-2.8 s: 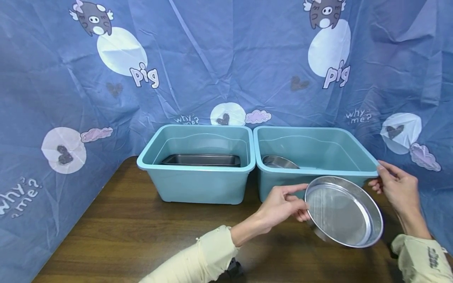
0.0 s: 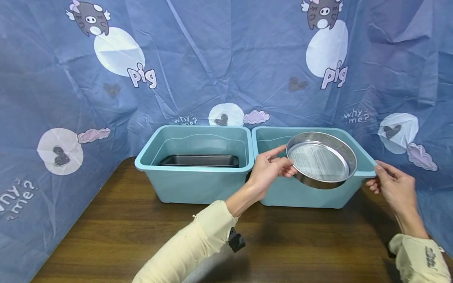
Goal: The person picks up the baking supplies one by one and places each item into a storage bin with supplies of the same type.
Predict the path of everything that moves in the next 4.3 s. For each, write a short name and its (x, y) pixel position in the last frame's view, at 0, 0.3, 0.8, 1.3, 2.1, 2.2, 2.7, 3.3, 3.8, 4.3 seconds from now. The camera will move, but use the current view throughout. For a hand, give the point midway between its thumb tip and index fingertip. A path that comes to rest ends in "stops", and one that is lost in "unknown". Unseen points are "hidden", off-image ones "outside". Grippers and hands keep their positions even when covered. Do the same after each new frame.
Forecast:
round metal flour sieve: (321, 160) (318, 157) (313, 153) (310, 151) (302, 146) (302, 145) (300, 144) (294, 144) (285, 161) (285, 161)
left hand: (286, 152) (283, 150) (281, 147) (279, 145) (274, 141) (273, 140) (272, 139) stops

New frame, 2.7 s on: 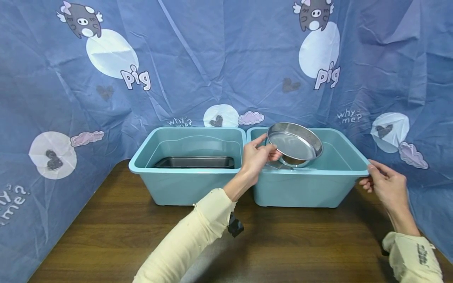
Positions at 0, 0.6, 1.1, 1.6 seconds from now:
round metal flour sieve: (294, 145) (288, 145) (280, 161) (280, 161)

